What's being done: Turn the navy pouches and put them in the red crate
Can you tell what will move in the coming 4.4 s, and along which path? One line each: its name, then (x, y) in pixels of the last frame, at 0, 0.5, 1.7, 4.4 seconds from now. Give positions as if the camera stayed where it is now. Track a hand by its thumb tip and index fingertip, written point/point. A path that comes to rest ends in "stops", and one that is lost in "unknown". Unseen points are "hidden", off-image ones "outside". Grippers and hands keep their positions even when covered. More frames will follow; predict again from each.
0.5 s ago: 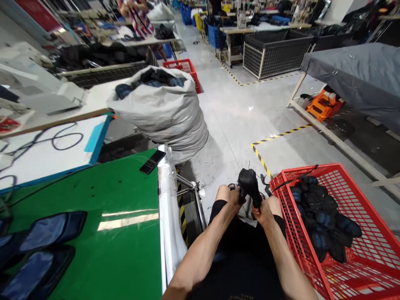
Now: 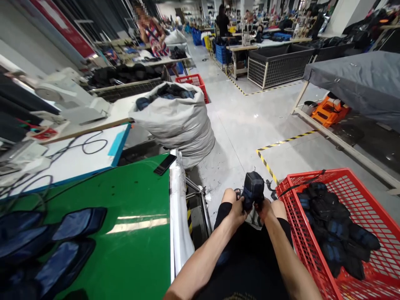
navy pouch: (253, 189) (250, 198) (257, 235) hidden
navy pouch: hidden hidden (108, 278) (85, 286)
left hand: (245, 198)/(247, 196) (231, 174)/(232, 171) (245, 212)/(241, 211) (64, 291)/outside

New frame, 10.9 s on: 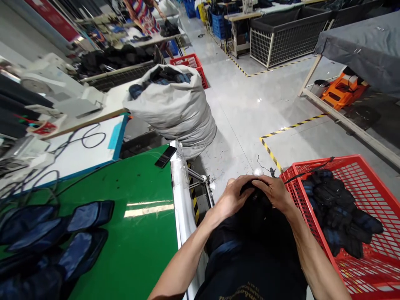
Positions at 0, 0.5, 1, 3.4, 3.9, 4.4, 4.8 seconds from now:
navy pouch: (256, 203) (259, 221) (257, 229) hidden hidden hidden hidden
navy pouch: (91, 215) (91, 215) (91, 215) (80, 221) (122, 207) (216, 211) (247, 208)
left hand: (254, 190)/(258, 180) (254, 208)/(258, 202) (253, 213)/(250, 218) (111, 215)/(98, 214) (126, 209)/(131, 213) (206, 199)/(204, 205) (250, 208)/(245, 219)
right hand: (254, 181)/(253, 181) (268, 208)/(262, 202) (266, 217)/(260, 216) unknown

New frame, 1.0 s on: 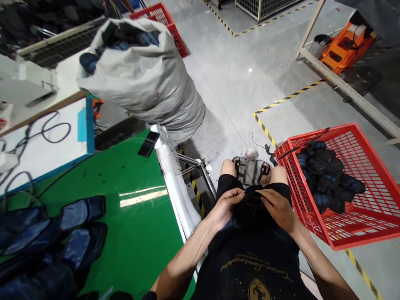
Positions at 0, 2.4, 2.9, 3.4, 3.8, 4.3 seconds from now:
navy pouch: (82, 212) (62, 221) (106, 203) (210, 196) (241, 190) (253, 191)
left hand: (246, 195)/(244, 200) (98, 210)/(82, 211) (111, 204)/(119, 207) (198, 184)/(196, 191) (244, 190)/(240, 200) unknown

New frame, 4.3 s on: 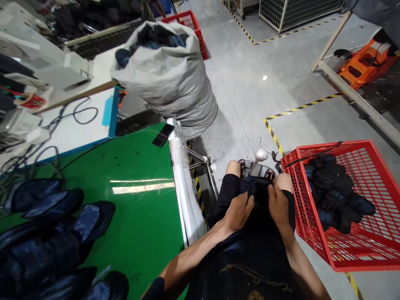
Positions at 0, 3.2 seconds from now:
navy pouch: (258, 193) (258, 156)

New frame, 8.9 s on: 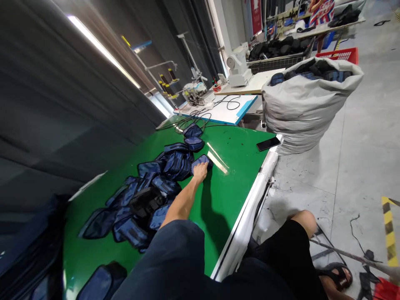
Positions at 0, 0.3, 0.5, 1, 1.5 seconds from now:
navy pouch: (201, 163) (255, 177) (307, 227) (368, 286) outside
left hand: (207, 167)/(209, 165) (246, 186)/(247, 187) (285, 230)/(294, 233) outside/(350, 292) outside

